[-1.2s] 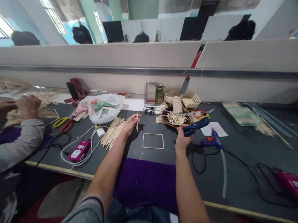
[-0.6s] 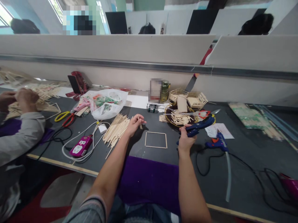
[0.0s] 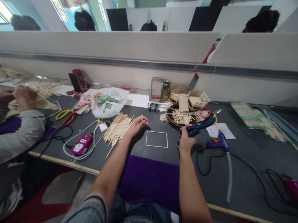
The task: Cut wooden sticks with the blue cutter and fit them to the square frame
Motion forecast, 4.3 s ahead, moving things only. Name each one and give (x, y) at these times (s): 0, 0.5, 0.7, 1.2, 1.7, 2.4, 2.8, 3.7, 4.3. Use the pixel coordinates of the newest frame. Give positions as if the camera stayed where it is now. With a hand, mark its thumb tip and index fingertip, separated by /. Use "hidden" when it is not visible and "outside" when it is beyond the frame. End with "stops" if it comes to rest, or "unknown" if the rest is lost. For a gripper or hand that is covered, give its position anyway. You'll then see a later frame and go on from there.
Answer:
small bunch of wooden sticks: (142, 120) (132, 126) hidden hidden hidden hidden hidden hidden hidden
small bunch of wooden sticks: hidden hidden hidden hidden hidden hidden hidden (132, 132) (133, 117)
left hand: (147, 120)/(147, 120) (130, 130)/(132, 132) (131, 131)/(132, 132) (121, 128)/(120, 130) (120, 127)/(119, 129) (115, 127)/(114, 128) (113, 126)/(113, 127) (131, 133)/(131, 135) (137, 117)/(135, 115)

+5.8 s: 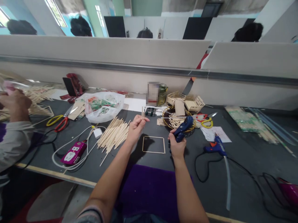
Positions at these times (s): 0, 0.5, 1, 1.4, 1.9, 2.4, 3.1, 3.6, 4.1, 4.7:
blue cutter: (183, 129) (173, 130) (180, 130) (182, 131) (187, 133) (191, 133) (194, 137) (191, 134) (197, 135) (191, 133)
small bunch of wooden sticks: (143, 116) (158, 137) (160, 139) (161, 138) (161, 137) (156, 132) (158, 128) (138, 117) (143, 120) (145, 120)
left hand: (146, 120)/(149, 121) (158, 136)/(164, 133) (160, 138)/(167, 137) (159, 138)/(167, 138) (158, 136)/(165, 132) (153, 131)/(162, 127) (164, 138)/(165, 137) (145, 119)/(145, 119) (145, 124)/(146, 124) (147, 124)/(147, 125)
right hand: (169, 132)/(170, 132) (162, 134)/(161, 133) (167, 135)/(166, 131) (166, 134)/(168, 130) (173, 133)/(174, 134) (170, 133)/(172, 133) (179, 133)/(181, 133) (175, 132)/(176, 132) (181, 132)/(183, 131) (176, 132)/(178, 131)

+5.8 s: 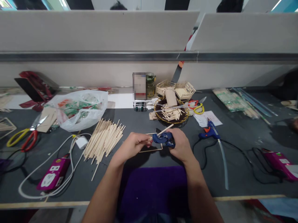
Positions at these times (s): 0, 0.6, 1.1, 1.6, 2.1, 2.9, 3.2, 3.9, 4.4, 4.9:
blue cutter: (166, 139) (165, 143) (164, 143) (164, 143) (163, 141) (178, 129) (183, 126) (182, 126) (186, 126) (184, 128)
small bunch of wooden sticks: (158, 134) (160, 139) (159, 139) (160, 139) (159, 138) (137, 124) (127, 120) (135, 107) (141, 111) (131, 129)
left hand: (148, 141)/(152, 147) (146, 144)/(151, 151) (142, 146)/(151, 152) (143, 146)/(151, 152) (148, 145)/(149, 151) (139, 129)/(140, 129) (129, 123)/(130, 123) (137, 109)/(136, 111) (143, 107)/(144, 110) (135, 126)/(134, 127)
right hand: (171, 144)/(166, 133) (171, 144)/(165, 133) (170, 145)/(164, 134) (171, 145)/(164, 137) (167, 145)/(164, 142) (172, 132)/(173, 134) (175, 130)/(176, 130) (176, 129)/(176, 128) (180, 130)/(179, 128) (177, 131)/(177, 129)

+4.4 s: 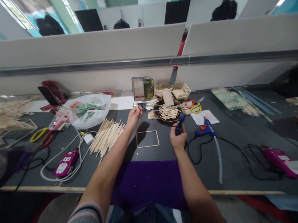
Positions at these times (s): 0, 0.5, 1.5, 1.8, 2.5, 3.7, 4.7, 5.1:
blue cutter: (180, 124) (178, 126) (176, 125) (175, 126) stops
small bunch of wooden sticks: (138, 111) (130, 127) (127, 126) (128, 126) (116, 136) hidden hidden hidden
small bunch of wooden sticks: hidden hidden hidden hidden hidden hidden (103, 132) (119, 119)
left hand: (140, 107)/(142, 110) (133, 124)/(133, 125) (131, 125)/(132, 126) (131, 125)/(132, 125) (117, 137)/(117, 139) (105, 137)/(103, 139) (102, 121)/(104, 123) (120, 111)/(119, 112)
right hand: (174, 128)/(173, 126) (172, 128)/(172, 127) (169, 130)/(170, 128) stops

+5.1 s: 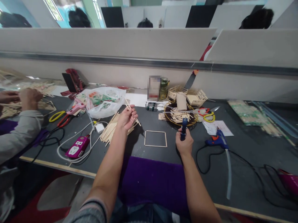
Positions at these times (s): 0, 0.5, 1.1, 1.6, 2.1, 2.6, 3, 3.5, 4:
small bunch of wooden sticks: (133, 113) (138, 112) (139, 111) (135, 111) (135, 111) (136, 110) (142, 114) (145, 115) (149, 116)
left hand: (134, 106)/(134, 106) (141, 106)/(139, 107) (142, 110)/(143, 112) (137, 108)/(138, 111) (139, 116)/(142, 108) (141, 109)/(137, 106) (147, 114)/(146, 113) (150, 115)/(148, 116) (153, 118)/(154, 118)

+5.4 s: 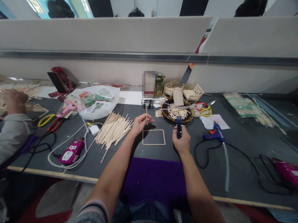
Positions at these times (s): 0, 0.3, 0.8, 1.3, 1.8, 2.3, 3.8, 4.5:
blue cutter: (179, 127) (177, 127) (167, 133) (163, 140) (163, 141) (162, 141) (163, 135) (172, 118)
small bunch of wooden sticks: (147, 115) (147, 114) (157, 126) (157, 135) (158, 136) (158, 137) (160, 131) (159, 119)
left hand: (151, 118)/(151, 119) (151, 117)/(151, 118) (156, 132)/(154, 137) (155, 140)/(152, 146) (156, 141)/(153, 148) (156, 143)/(152, 150) (158, 139)/(154, 144) (171, 119)/(169, 118)
right hand: (175, 130)/(175, 128) (174, 132)/(174, 129) (171, 138)/(168, 131) (170, 141)/(165, 133) (169, 142)/(164, 133) (168, 143)/(163, 132) (167, 141)/(166, 140) (172, 125)/(171, 127)

